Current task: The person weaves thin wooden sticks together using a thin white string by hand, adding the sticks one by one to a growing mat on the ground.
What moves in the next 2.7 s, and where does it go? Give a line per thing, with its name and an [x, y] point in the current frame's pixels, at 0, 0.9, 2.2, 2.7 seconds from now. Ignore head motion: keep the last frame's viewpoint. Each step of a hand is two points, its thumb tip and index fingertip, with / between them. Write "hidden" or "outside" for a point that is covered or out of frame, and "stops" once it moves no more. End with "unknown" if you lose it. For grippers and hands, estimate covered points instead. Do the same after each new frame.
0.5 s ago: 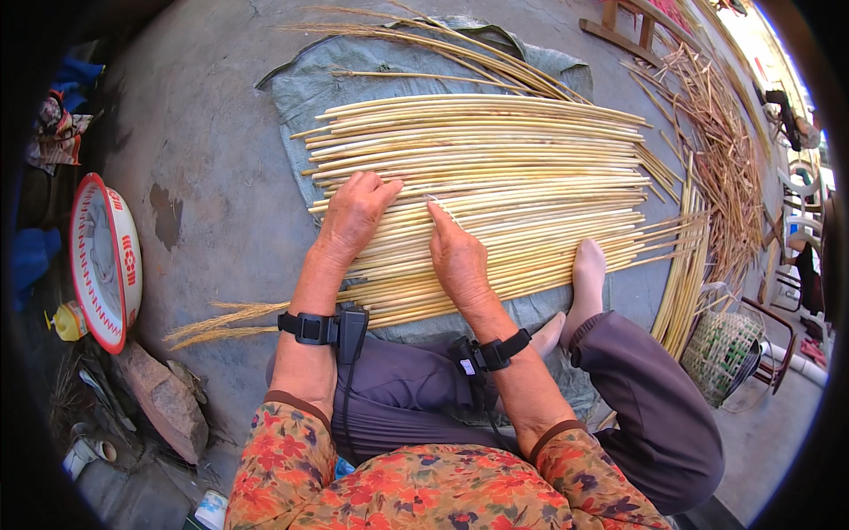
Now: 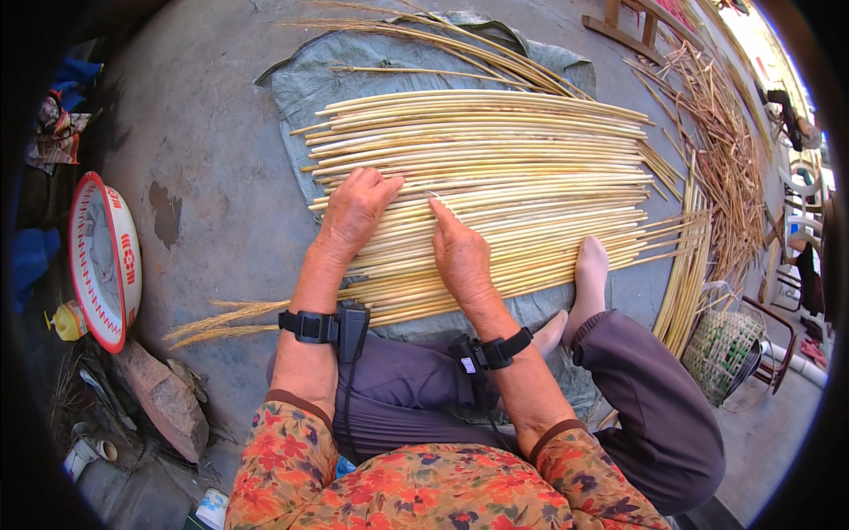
right hand: [436, 226]/[434, 201] [434, 221]/[433, 200] [430, 203]/[425, 202] [430, 202]/[424, 203]

